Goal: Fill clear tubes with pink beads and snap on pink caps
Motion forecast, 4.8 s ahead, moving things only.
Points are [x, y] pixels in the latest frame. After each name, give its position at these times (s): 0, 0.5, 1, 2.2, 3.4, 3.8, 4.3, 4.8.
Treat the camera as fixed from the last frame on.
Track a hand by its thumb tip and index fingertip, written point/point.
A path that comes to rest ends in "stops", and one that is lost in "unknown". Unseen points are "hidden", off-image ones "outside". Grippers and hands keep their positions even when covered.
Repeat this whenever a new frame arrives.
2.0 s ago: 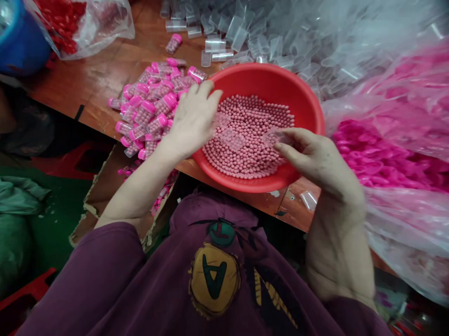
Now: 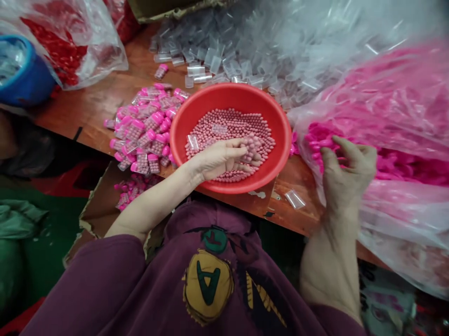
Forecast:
clear plastic tube: [248, 147] [242, 154] [234, 148] [231, 158] [236, 144] [237, 135] stops
pink cap: hidden [245, 142] [249, 140] [240, 144] [244, 131] [246, 121] stops
left hand: [253, 149]/[257, 149] [247, 157]/[250, 154] [231, 158]/[244, 145] [234, 145]/[238, 153] [240, 136]/[241, 137] [243, 122]/[245, 123] [245, 122]/[244, 126] [249, 122]/[243, 127]
right hand: [311, 147]/[312, 140] [250, 154]/[251, 149] [250, 147]/[248, 133] [245, 148]/[239, 140] [244, 135]/[246, 123] [252, 125]/[244, 118] [247, 121]/[243, 116] [248, 119]/[243, 115]

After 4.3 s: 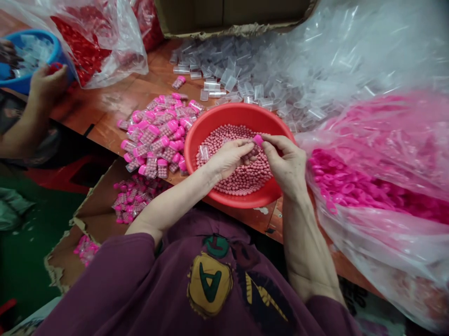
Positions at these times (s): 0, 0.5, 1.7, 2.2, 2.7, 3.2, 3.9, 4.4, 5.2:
clear plastic tube: [250, 151] [250, 151] [255, 154] [251, 159] [250, 162] [242, 151] hidden hidden hidden
pink cap: [258, 140] [258, 140] [263, 145] [260, 154] [257, 150] [248, 141] hidden hidden hidden
clear plastic tube: hidden hidden hidden hidden hidden hidden [238, 155] [250, 156] [272, 158]
left hand: [258, 142]/[258, 146] [262, 143]/[257, 147] [265, 148]/[265, 151] [270, 154]/[260, 158] [274, 151]/[257, 159] [256, 137]/[246, 147] [235, 156]/[234, 159] [236, 157]/[239, 160] [271, 167]/[273, 164]
right hand: [261, 142]/[257, 137] [263, 141]/[258, 136] [266, 149]/[260, 145] [267, 159]/[278, 139] [244, 164]/[257, 143] [239, 162]/[250, 135] [240, 161]/[238, 153] unknown

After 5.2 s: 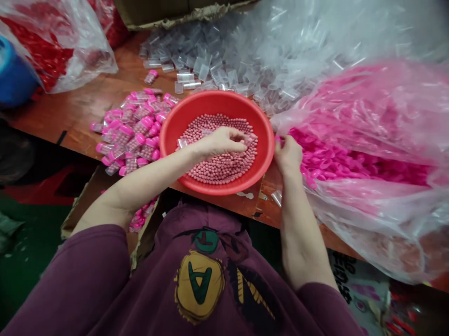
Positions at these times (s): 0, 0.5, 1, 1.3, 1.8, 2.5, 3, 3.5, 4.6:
clear plastic tube: [246, 141] [227, 146] [220, 146] [218, 145] [217, 151] [217, 153] [216, 152] [219, 146] [221, 149]
pink cap: hidden [239, 132] [233, 128] [228, 131] [224, 142] [226, 144] [227, 145] [222, 137] [227, 143]
left hand: [246, 150]/[248, 146] [231, 145]/[232, 147] [218, 137]/[228, 136] [218, 138]/[223, 138] [219, 143]/[222, 146] [221, 145]/[225, 149] [219, 144]/[223, 147] [223, 140]/[223, 140] [234, 144]/[228, 147]
right hand: [277, 140]/[275, 139] [242, 129]/[240, 124] [232, 129]/[230, 123] [228, 133]/[225, 127] [227, 145]/[221, 141] [231, 144]/[224, 142] [232, 146]/[226, 145] [224, 139]/[221, 136] [225, 131]/[222, 137]

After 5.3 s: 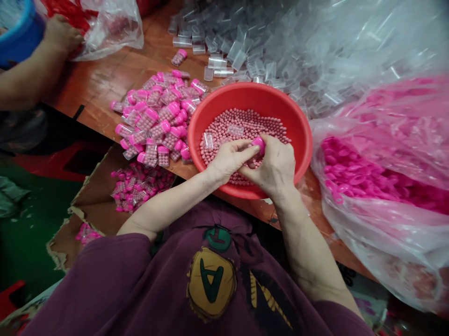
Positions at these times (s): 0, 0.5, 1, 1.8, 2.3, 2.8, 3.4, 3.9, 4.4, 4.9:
clear plastic tube: [236, 131] [236, 131] [248, 128] [281, 149] [270, 155] [252, 155] [256, 158] [256, 155] [258, 157] [253, 159]
pink cap: hidden hidden hidden hidden [333, 138] [273, 142] [272, 145] [271, 147] [267, 149] [261, 152]
right hand: [242, 158]/[255, 136] [254, 136]/[251, 127] unknown

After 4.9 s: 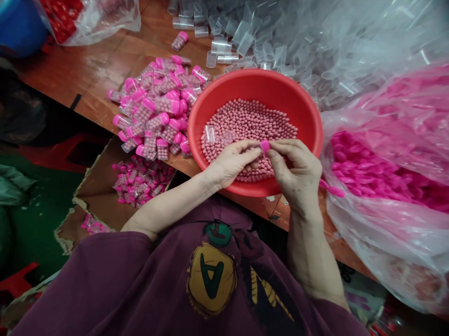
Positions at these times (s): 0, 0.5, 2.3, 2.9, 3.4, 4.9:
clear plastic tube: [227, 137] [227, 137] [227, 137] [252, 138] [281, 121] hidden
left hand: [270, 147]/[265, 147] [282, 150]/[270, 152] unknown
right hand: [267, 150]/[263, 147] [342, 116]/[292, 109] [238, 127]/[238, 124] [253, 133]/[248, 132] [273, 140]/[283, 122] [310, 147]/[307, 142]

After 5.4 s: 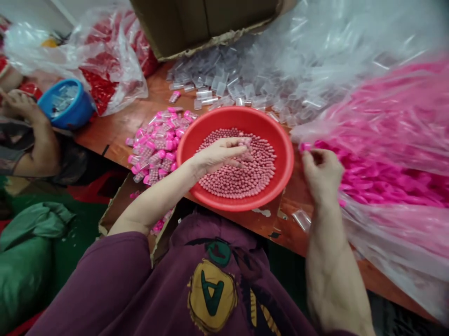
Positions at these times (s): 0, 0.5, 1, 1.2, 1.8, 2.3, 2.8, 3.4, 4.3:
clear plastic tube: [245, 147] [229, 163] [224, 166] [225, 165] [227, 160] [225, 164] [226, 164] [232, 173] [230, 170]
pink cap: [305, 147] [230, 151] [226, 156] [232, 153] [228, 152] [224, 156] [222, 155] [236, 171] [229, 160]
left hand: [253, 149]/[251, 147] [228, 164]/[229, 157] [222, 163]/[225, 160] [221, 163]/[223, 160] [224, 159]/[226, 153] [225, 154]/[226, 154] [224, 155]/[226, 155] [236, 168]/[236, 167] [233, 160]/[230, 158]
right hand: [305, 151]/[305, 154] [233, 154]/[236, 150] [232, 159]/[228, 157] [238, 156]/[232, 157] [230, 155]/[230, 148] [228, 156]/[228, 154] [226, 157]/[224, 158] [244, 143]/[230, 144] [224, 170]/[226, 155]

